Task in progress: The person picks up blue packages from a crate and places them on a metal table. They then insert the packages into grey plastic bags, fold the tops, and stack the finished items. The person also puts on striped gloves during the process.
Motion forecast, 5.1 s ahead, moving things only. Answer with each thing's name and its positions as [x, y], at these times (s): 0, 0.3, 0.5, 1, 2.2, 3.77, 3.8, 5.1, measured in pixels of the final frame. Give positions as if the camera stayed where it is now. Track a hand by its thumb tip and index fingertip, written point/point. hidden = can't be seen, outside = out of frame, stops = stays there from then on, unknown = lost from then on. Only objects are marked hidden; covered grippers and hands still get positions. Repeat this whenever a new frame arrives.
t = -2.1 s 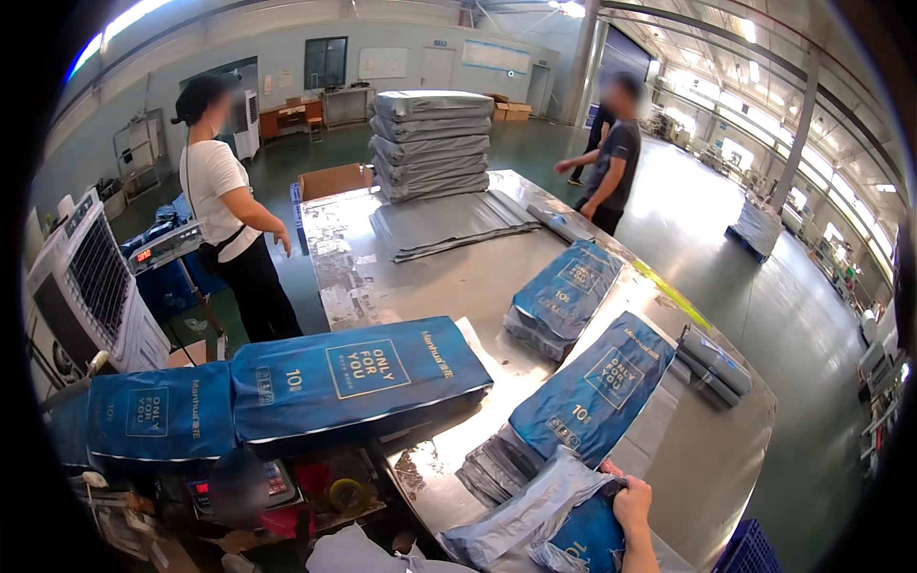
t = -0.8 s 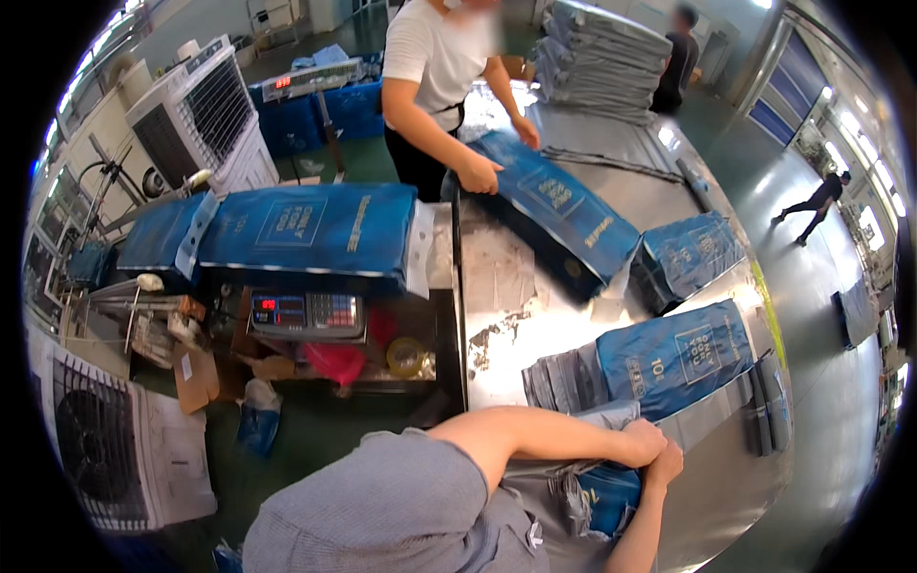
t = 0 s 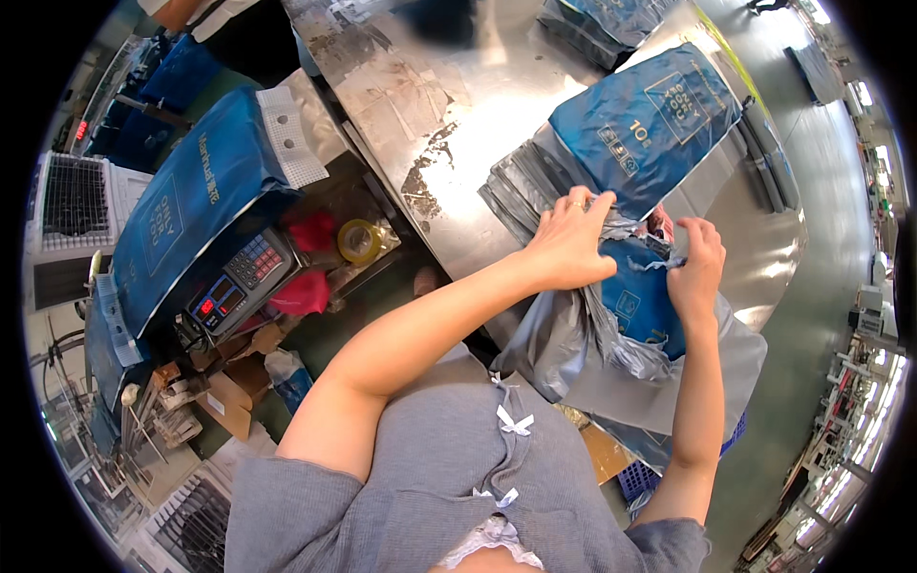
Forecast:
torn grey plastic bag: [616, 358] [618, 365] [655, 365] [672, 377] [725, 392] [781, 357] [783, 357] [753, 362]
blue tissue package: [642, 298] [644, 293] [635, 306] [629, 345] [756, 334] [741, 363] [741, 364] [686, 393]
left hand: [597, 241]/[603, 201] [564, 234]/[571, 230] [539, 285]/[544, 281] [547, 362]/[545, 375] [715, 360]/[720, 376] [686, 396]/[685, 401] [687, 399]/[683, 403] [626, 367]/[613, 369]
right hand: [689, 254]/[683, 224] [616, 263]/[633, 237] [594, 309]/[613, 272] [563, 434]/[584, 400] [741, 424]/[750, 424] [720, 429]/[719, 426] [721, 432]/[717, 430] [644, 464]/[637, 470]

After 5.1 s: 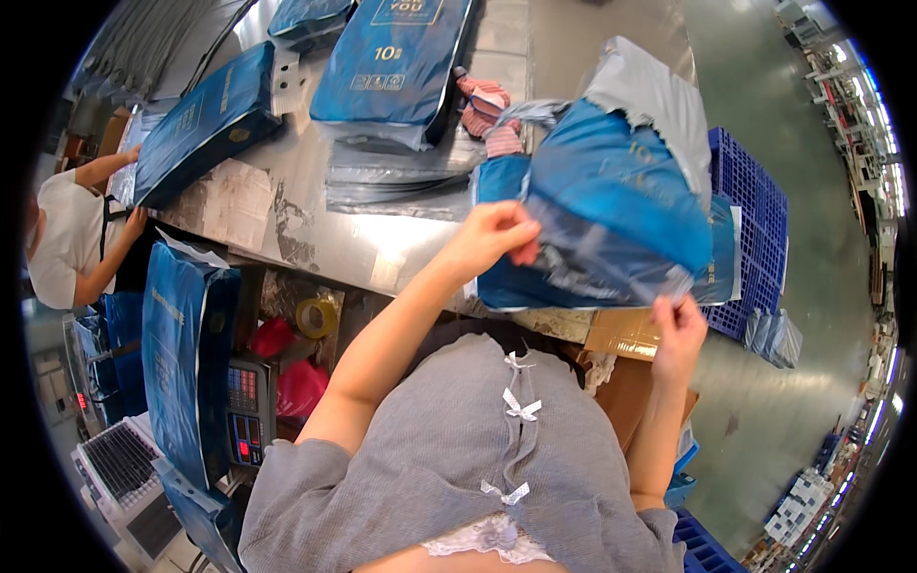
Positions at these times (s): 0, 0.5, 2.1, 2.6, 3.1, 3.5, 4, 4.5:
torn grey plastic bag: [656, 100] [622, 100] [686, 201] [844, 406] [607, 484] [528, 515] [629, 454] [629, 454]
blue tissue package: [623, 193] [540, 174] [450, 193] [454, 271] [525, 235] [499, 189] [568, 261] [642, 252]
left hand: [533, 226]/[527, 238] [432, 205]/[431, 211] [469, 306]/[471, 292] [276, 252]/[277, 256] [420, 140]/[423, 142] [392, 117]/[396, 119] [402, 173]/[383, 194] [572, 206]/[518, 180]
right hand: [657, 298]/[657, 310] [649, 224]/[643, 201] [873, 233]/[867, 223] unknown

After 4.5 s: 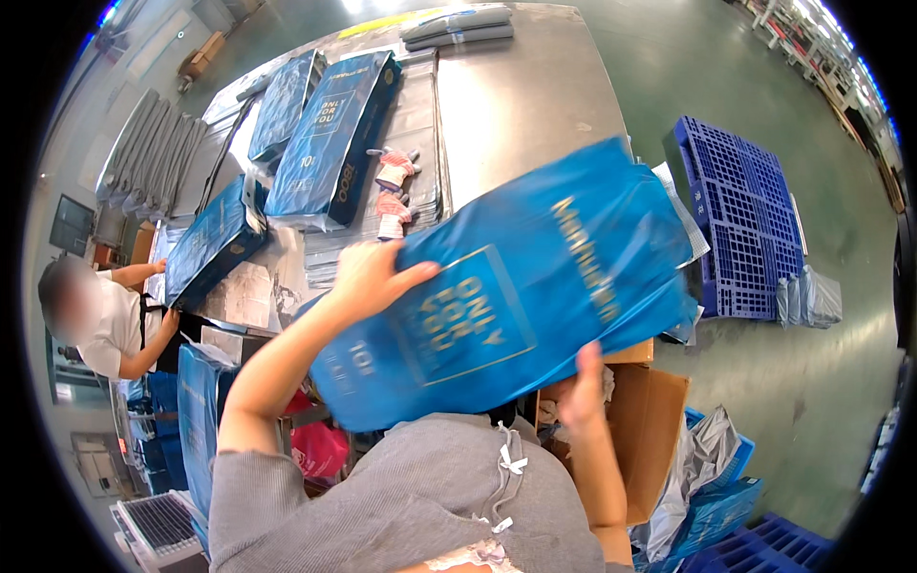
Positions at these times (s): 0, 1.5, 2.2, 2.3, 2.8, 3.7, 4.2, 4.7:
blue tissue package: [494, 294] hidden hidden hidden hidden [518, 113] stops
blue tissue package: [203, 415] [203, 415] [203, 399] [206, 397] [194, 390] [215, 307] [231, 337] [200, 252]
left hand: [436, 270]/[402, 260] [256, 297]/[234, 297] [215, 343]/[202, 351] [220, 339]/[207, 344] [198, 370]/[187, 377] [241, 331]/[254, 327] [294, 347]/[314, 330] [246, 263]/[246, 242]
right hand: [590, 343]/[575, 323] [361, 127]/[368, 123] [268, 285]/[277, 276] [277, 282]/[290, 276] [239, 300]/[263, 314] [234, 227]/[265, 210] [299, 292]/[296, 247] [310, 174]/[313, 172]

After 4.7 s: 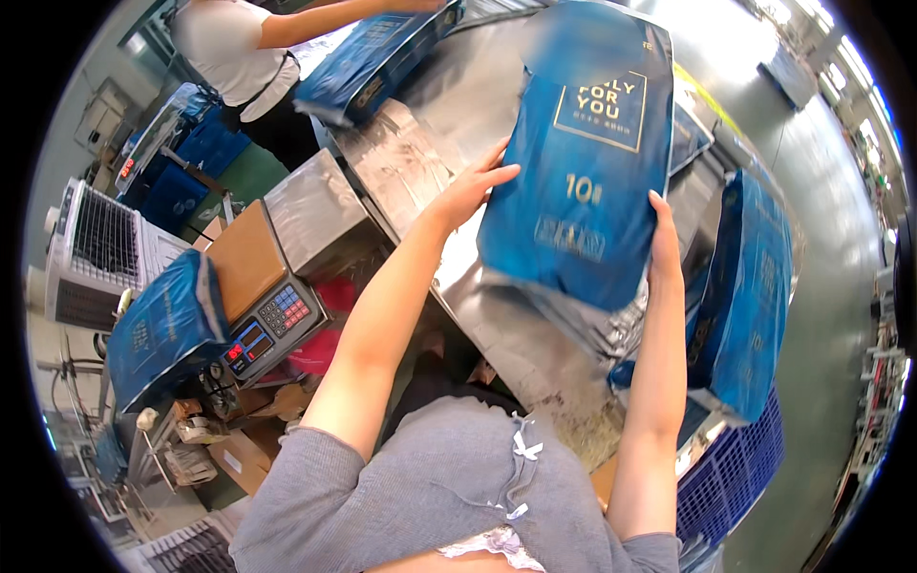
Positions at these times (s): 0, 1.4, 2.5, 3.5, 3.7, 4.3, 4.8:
blue tissue package: [580, 165] [558, 243] outside hidden hidden hidden hidden
blue tissue package: [688, 140] [688, 140] [688, 140] [688, 140] [688, 140] [688, 140] [589, 142]
left hand: [515, 181]/[514, 152] [463, 225]/[474, 230] outside [487, 423]/[497, 412] [464, 304]/[472, 303] [410, 319]/[416, 318] [465, 310]/[469, 308]
right hand: [650, 201]/[635, 189] [578, 329]/[575, 312] outside outside [654, 545]/[666, 537] [570, 232]/[562, 237] [573, 231]/[570, 243]

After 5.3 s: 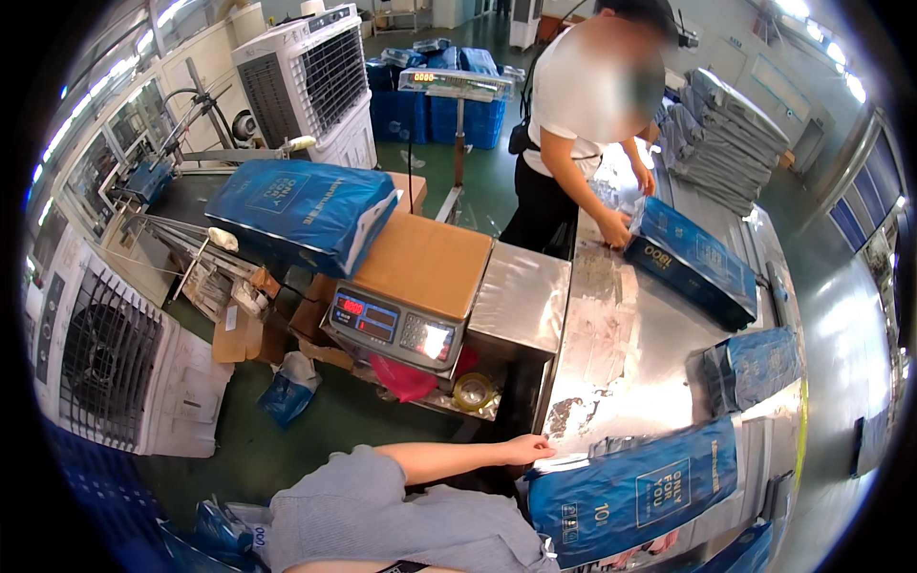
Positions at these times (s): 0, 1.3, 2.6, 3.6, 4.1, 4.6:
blue tissue package: [633, 490] [598, 554] hidden hidden hidden hidden
left hand: [554, 453]/[547, 454] [574, 479]/[579, 489] outside [496, 473]/[501, 473] [488, 481]/[487, 474] [496, 483]/[493, 475]
right hand: [550, 552]/[541, 556] outside outside [646, 531]/[645, 527] [718, 420]/[721, 414] [716, 412]/[718, 407]

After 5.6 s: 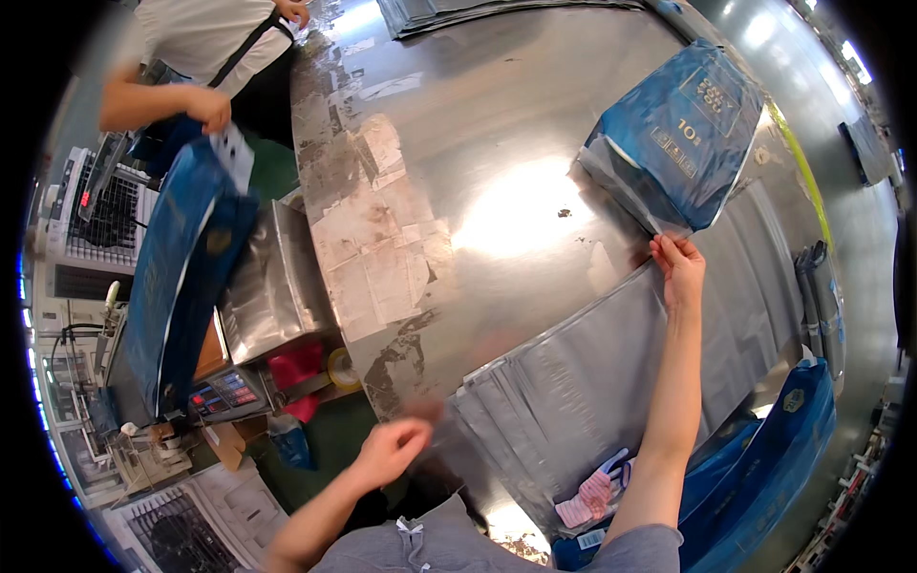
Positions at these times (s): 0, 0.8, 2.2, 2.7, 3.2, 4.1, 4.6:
blue tissue package: [774, 466] [774, 466] [774, 466] [731, 461] [716, 463] [628, 482] [702, 424]
left hand: [425, 435]/[428, 432] [596, 159]/[592, 165] [535, 560]/[540, 560] outside [591, 559]/[594, 558] [572, 540]/[581, 519] [630, 521]/[677, 406]
right hand: [665, 234]/[664, 234] [665, 238]/[663, 237] outside outside outside outside outside/[683, 523]

